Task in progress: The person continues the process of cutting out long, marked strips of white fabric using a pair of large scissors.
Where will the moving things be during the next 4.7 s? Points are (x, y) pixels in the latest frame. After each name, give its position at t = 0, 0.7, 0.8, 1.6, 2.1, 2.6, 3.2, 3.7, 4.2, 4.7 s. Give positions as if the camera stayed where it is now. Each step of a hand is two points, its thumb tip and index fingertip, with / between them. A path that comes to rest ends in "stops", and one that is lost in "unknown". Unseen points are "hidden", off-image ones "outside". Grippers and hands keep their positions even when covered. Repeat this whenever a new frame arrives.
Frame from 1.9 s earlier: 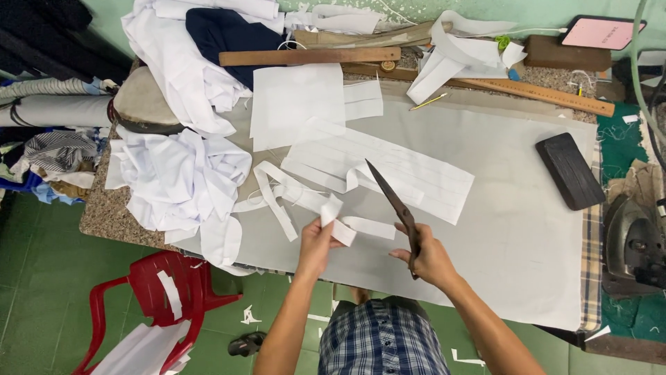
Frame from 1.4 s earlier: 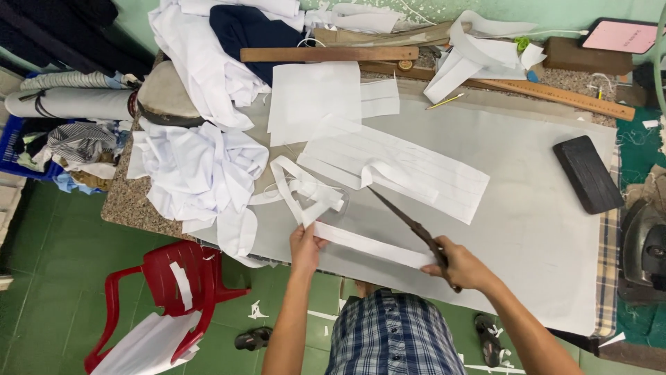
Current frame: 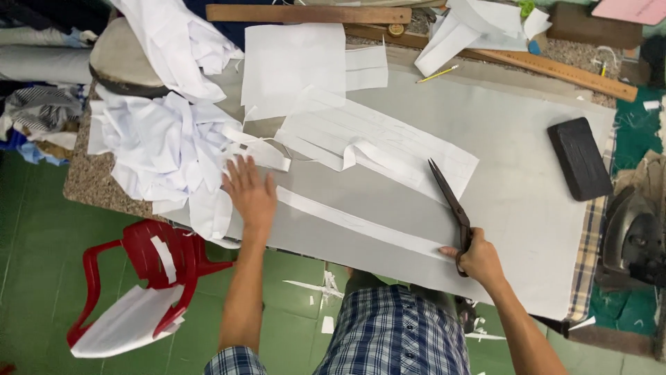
large dark scissors: (458, 214) (517, 275) (518, 279) (496, 292) (478, 286) (479, 285) (482, 282) (485, 280) (464, 271) (464, 271)
long white fabric strip: (349, 221) (351, 221) (351, 221) (362, 226) (367, 229) (369, 231) (369, 230) (369, 230) (362, 227) (353, 221)
left hand: (269, 174)/(249, 157) (450, 283)/(430, 265) (446, 292)/(430, 284) (441, 272)/(448, 271) (440, 272)/(447, 272) (441, 272)/(449, 274) (441, 272)/(448, 273) (441, 273)/(447, 272) (445, 273)/(458, 288) (401, 252)/(380, 240)
right hand: (436, 251)/(467, 236) (549, 298)/(532, 291) (553, 302)/(538, 302) (529, 316)/(510, 317) (504, 315)/(491, 311) (506, 312)/(498, 313) (509, 308)/(507, 308) (514, 305)/(512, 305) (493, 297)/(487, 294) (490, 296)/(487, 294)

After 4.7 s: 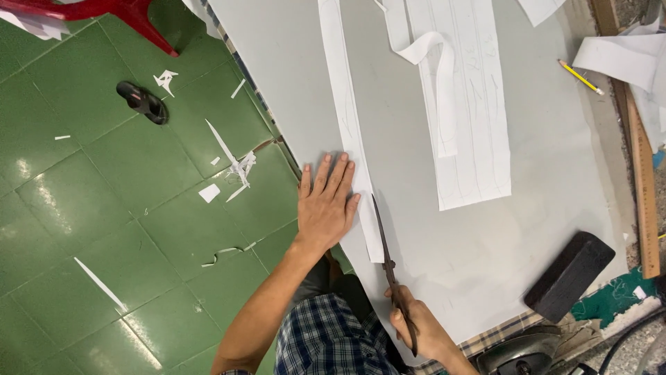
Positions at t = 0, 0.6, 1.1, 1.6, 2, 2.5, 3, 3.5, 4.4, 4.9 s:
large dark scissors: (388, 266) (386, 256) (379, 239) (373, 214) (370, 210) (371, 200) (363, 178) (358, 160) (358, 159) (353, 137)
left hand: (359, 194)/(353, 162) (358, 192)/(352, 159) (357, 191)/(352, 159) (346, 169)/(337, 137) (346, 133)/(340, 97) (344, 130)/(340, 95) (343, 129)/(339, 95) (335, 114)/(325, 82) (332, 61)/(331, 23) (327, 58)/(331, 25)
right hand: (392, 307)/(383, 300) (391, 297)/(381, 292) (378, 279)/(373, 279) (373, 252)/(367, 254) (372, 246)/(364, 248) (371, 233)/(365, 238) (359, 210)/(358, 222) (355, 194)/(352, 203) (352, 190)/(350, 203) (348, 163)/(346, 179)

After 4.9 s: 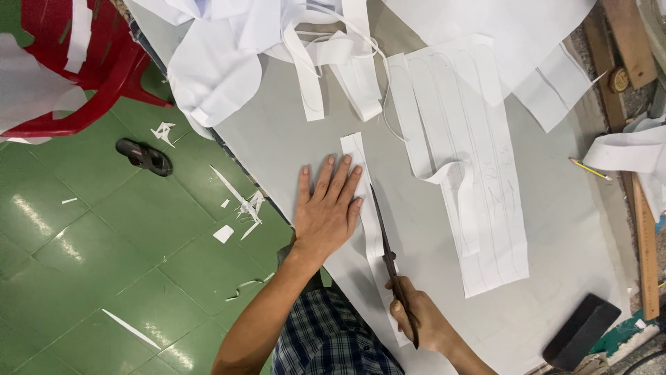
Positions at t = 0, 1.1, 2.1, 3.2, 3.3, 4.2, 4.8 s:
large dark scissors: (388, 257) (384, 238) (381, 221) (463, 268) (486, 288) outside (444, 298)
long white fabric strip: (374, 237) (374, 237) (374, 237) (378, 243) (392, 195) (418, 140) hidden
long white fabric strip: (459, 170) (459, 170) (459, 170) (459, 170) (459, 170) (472, 246) (358, 200)
left hand: (361, 199)/(360, 165) (360, 197)/(355, 161) (358, 197)/(354, 161) (345, 166)/(343, 164) (336, 106)/(325, 88) (522, 351)/(484, 341) (344, 87)/(344, 111)
right hand: (393, 302)/(384, 292) (385, 281)/(379, 271) (382, 263)/(381, 260) (452, 316)/(440, 299) (460, 333)/(457, 314) outside (405, 340)/(423, 322)

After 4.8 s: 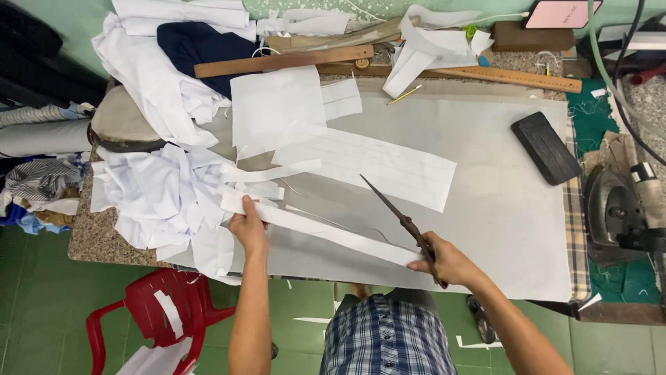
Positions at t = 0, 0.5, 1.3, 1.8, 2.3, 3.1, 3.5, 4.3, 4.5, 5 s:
large dark scissors: (407, 223) (429, 211) (474, 245) (495, 268) (501, 279) (489, 278) (490, 275) (493, 269) (492, 267) (472, 266)
long white fabric strip: (323, 230) (332, 243) (332, 243) (332, 243) (362, 247) (372, 251) (373, 250) (373, 249) (371, 247) (357, 244)
thin white fabric trimming: (328, 221) (350, 214) (302, 302) (291, 320) stops
left hand: (247, 199)/(260, 205) (375, 226)/(369, 227) (434, 253)/(396, 250) (444, 277)/(447, 271) (445, 273)/(452, 271) (447, 272)/(461, 276) (447, 272)/(458, 273) (448, 272)/(457, 273) (449, 271)/(462, 276) (427, 279)/(426, 279)
right hand: (413, 266)/(420, 248) (430, 244)/(434, 239) (507, 268)/(495, 264) (531, 281)/(520, 287) (536, 294)/(534, 306) (520, 297)/(511, 299) (522, 295)/(520, 296) (525, 285)/(524, 287) (523, 279)/(520, 286) (503, 282)/(500, 283)

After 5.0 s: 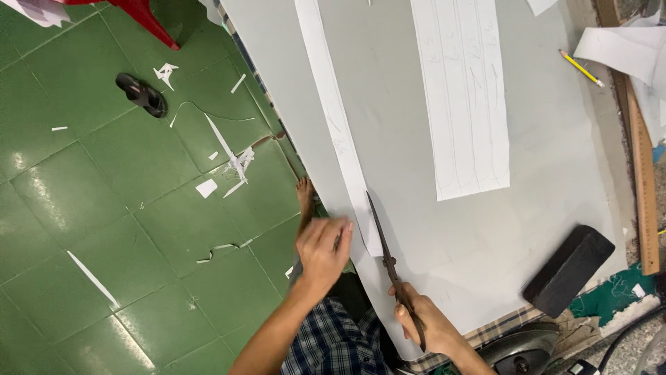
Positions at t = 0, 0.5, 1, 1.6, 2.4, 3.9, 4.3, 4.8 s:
large dark scissors: (389, 262) (387, 259) (384, 245) (378, 235) (369, 208) (350, 153) (353, 153) (349, 144)
left hand: (349, 223)/(348, 222) (350, 185)/(342, 153) (348, 183)/(342, 151) (348, 183)/(342, 151) (333, 124)/(326, 88) (324, 112)/(315, 80) (313, 55)/(307, 14) (313, 52)/(307, 13)
right hand: (396, 305)/(386, 298) (389, 298)/(383, 298) (388, 284)/(381, 283) (378, 273)/(375, 277) (369, 244)/(364, 247) (345, 184)/(348, 197) (351, 182)/(350, 195) (341, 171)/(344, 188)

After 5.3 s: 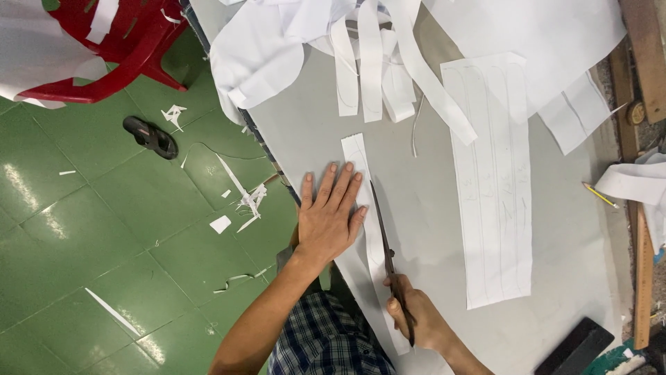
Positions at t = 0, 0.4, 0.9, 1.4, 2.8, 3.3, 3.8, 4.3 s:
large dark scissors: (388, 255) (388, 255) (386, 254) (380, 226) (386, 211) (495, 301) (507, 371) outside
long white fabric strip: (376, 244) (376, 244) (376, 244) (376, 244) (376, 244) (402, 44) (378, 106) (378, 106)
white fabric panel with marked lines: (492, 182) (492, 182) (492, 182) (492, 182) (492, 182) (492, 182) (463, 233) (451, 260)
thin white fabric trimming: hidden hidden hidden hidden hidden (402, 281) (402, 281) (387, 282)
left hand: (366, 208)/(361, 172) (359, 185)/(359, 153) (359, 183)/(359, 151) (357, 183)/(356, 147) (373, 202)/(355, 147) (464, 90)/(458, 22) (459, 325)/(476, 291) (426, 315)/(419, 270)
right hand: (390, 297)/(384, 291) (389, 298)/(382, 292) (384, 295)/(381, 294) (380, 268)/(373, 262) (389, 254)/(387, 254) (468, 329)/(459, 320) outside outside

